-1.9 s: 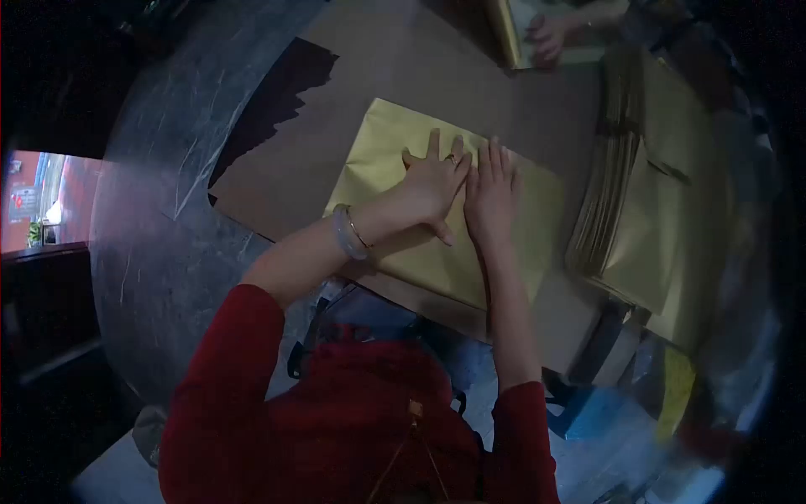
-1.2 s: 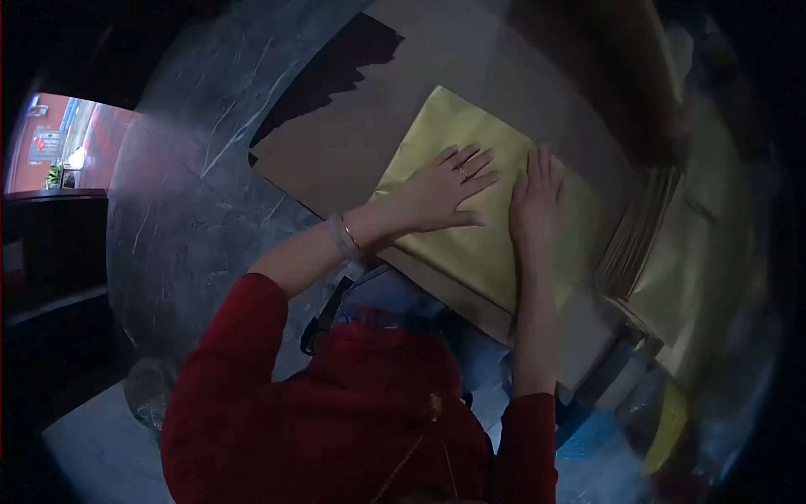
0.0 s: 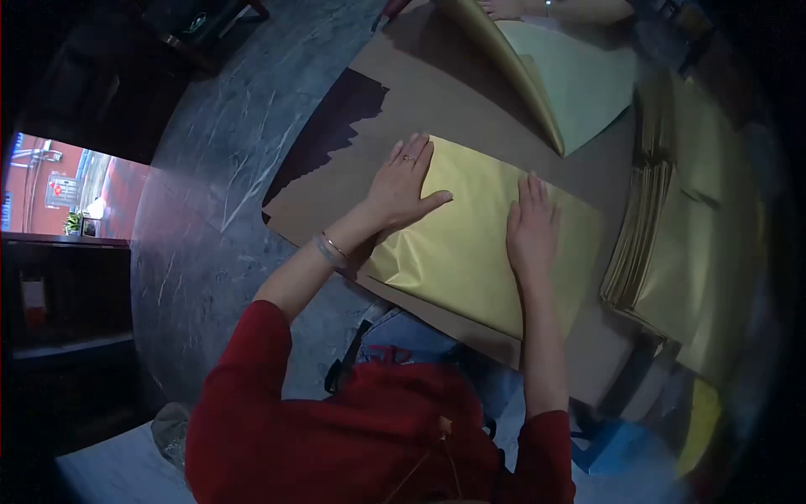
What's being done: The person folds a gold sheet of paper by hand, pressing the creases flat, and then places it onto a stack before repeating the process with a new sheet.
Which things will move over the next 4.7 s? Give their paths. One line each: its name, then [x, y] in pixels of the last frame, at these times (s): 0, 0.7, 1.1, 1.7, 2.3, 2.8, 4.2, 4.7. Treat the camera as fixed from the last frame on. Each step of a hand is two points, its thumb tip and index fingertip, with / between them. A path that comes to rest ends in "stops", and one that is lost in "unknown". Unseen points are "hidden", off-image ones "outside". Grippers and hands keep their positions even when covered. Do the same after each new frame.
left hand: [447, 196]/[427, 143] [394, 221]/[386, 188] [377, 259]/[366, 268] [382, 276]/[363, 276] [368, 275]/[353, 265] [444, 196]/[435, 155] stops

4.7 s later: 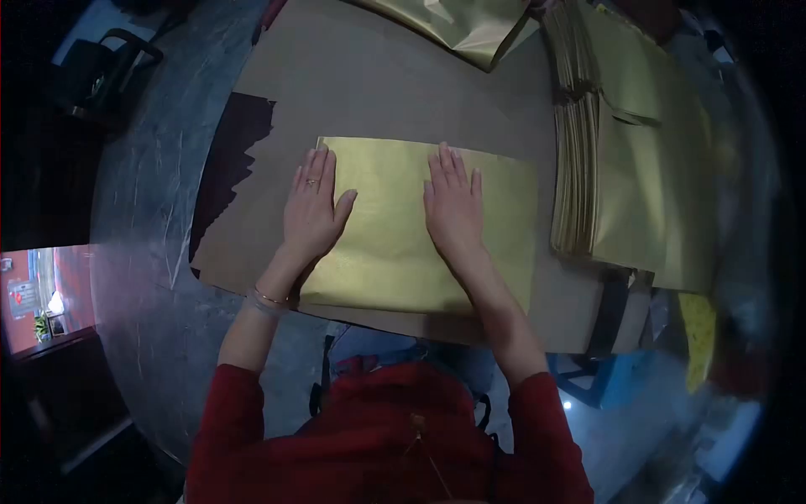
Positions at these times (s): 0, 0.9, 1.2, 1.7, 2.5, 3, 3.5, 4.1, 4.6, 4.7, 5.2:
gold paper sheet: [419, 227] [404, 229] [401, 230] [396, 238] [403, 230] [405, 230] [413, 232] [423, 232] [431, 234] stops
left hand: [351, 193]/[328, 155] [311, 235]/[323, 147] [312, 230]/[323, 146] [312, 230]/[325, 148] [313, 240]/[334, 197] [304, 291]/[321, 199] unknown
right hand: [428, 183]/[435, 155] [368, 192]/[367, 162] [358, 209]/[356, 176] [330, 302]/[310, 273] [328, 320]/[304, 295] [331, 330]/[305, 298] [361, 341]/[347, 306] [417, 351]/[411, 313] [487, 344]/[490, 315] [501, 342]/[504, 315] [517, 343]/[532, 309]

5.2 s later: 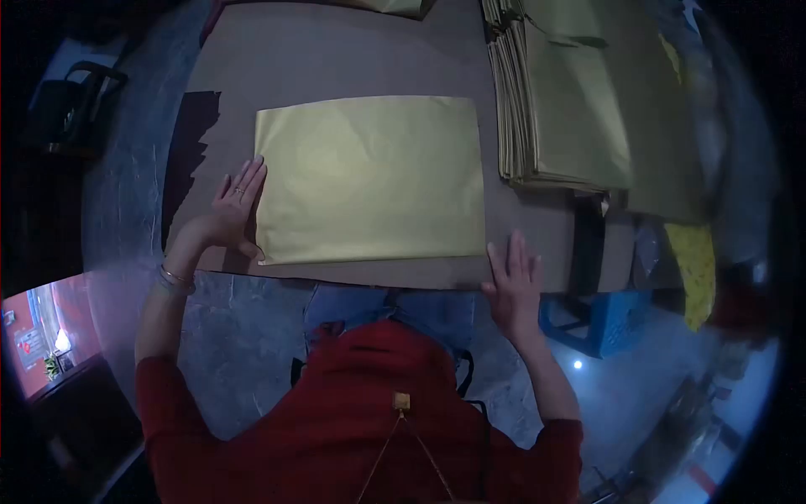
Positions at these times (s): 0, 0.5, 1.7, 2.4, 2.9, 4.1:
gold paper sheet: [373, 179] [371, 177] [351, 174] [340, 186] [359, 191] [362, 154]
right hand: [486, 284]/[495, 244] [271, 205]/[271, 163] [358, 272]/[342, 236] [442, 185]/[415, 158] [445, 217]/[417, 179] [450, 176]/[451, 181]

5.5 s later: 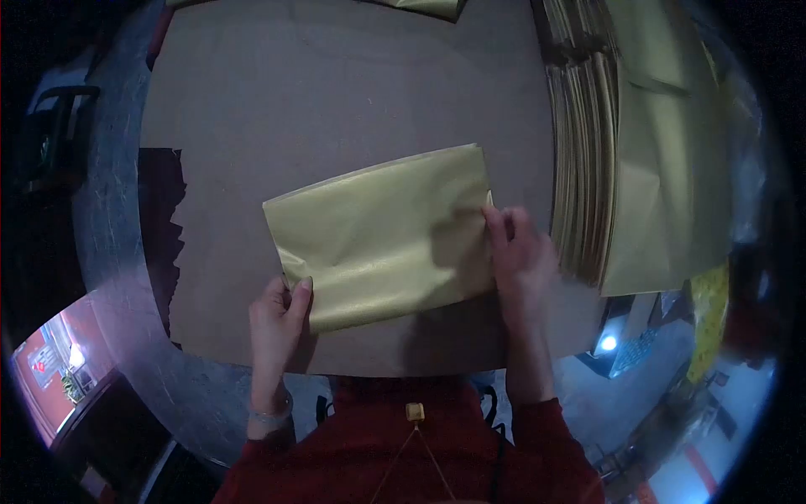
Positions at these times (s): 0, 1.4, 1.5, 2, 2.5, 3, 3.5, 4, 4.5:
left hand: [304, 279]/[298, 296] [470, 226]/[485, 171] [463, 213]/[477, 160] [462, 218]/[475, 160] [470, 217]/[482, 159] [470, 213]/[482, 161] [470, 215]/[480, 165] [466, 216]/[473, 167] [466, 217]/[473, 167]
right hand: [488, 214]/[502, 220] [489, 207]/[503, 221] [488, 207]/[504, 221] [488, 205]/[504, 221] [487, 206]/[503, 221] [502, 270]/[505, 256] stops

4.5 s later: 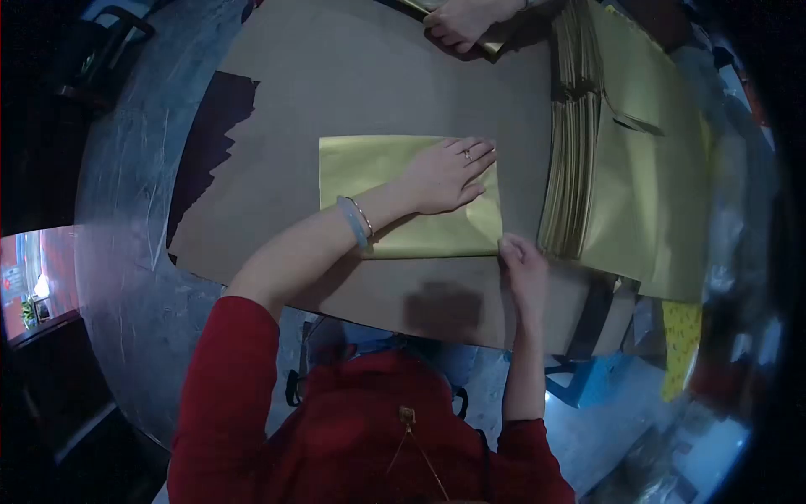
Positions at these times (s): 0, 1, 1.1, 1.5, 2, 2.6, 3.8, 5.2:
left hand: [481, 188]/[493, 153] [478, 182]/[487, 152] [475, 183]/[480, 151] [460, 184]/[450, 142] [449, 182]/[418, 137] [416, 174]/[374, 135] [373, 173]/[340, 138] [438, 229]/[403, 173]
right hand: [502, 241]/[501, 239] [485, 180]/[493, 147] [483, 181]/[492, 149] stops

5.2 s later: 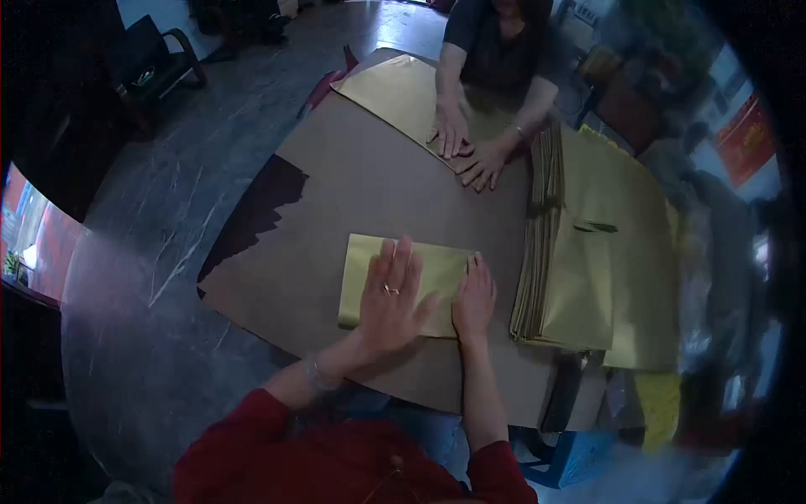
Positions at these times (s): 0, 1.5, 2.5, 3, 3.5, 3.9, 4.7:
left hand: [433, 297]/[418, 253] [417, 355]/[414, 316] [444, 282]/[439, 251] [441, 281]/[438, 251] [428, 281]/[422, 246] [397, 273]/[380, 237] [386, 266]/[376, 235]
right hand: [465, 279]/[472, 257] [467, 277]/[473, 257] [467, 277]/[474, 257] [449, 276]/[455, 250] [442, 272]/[454, 252] [451, 272]/[471, 254] [384, 265]/[389, 241]

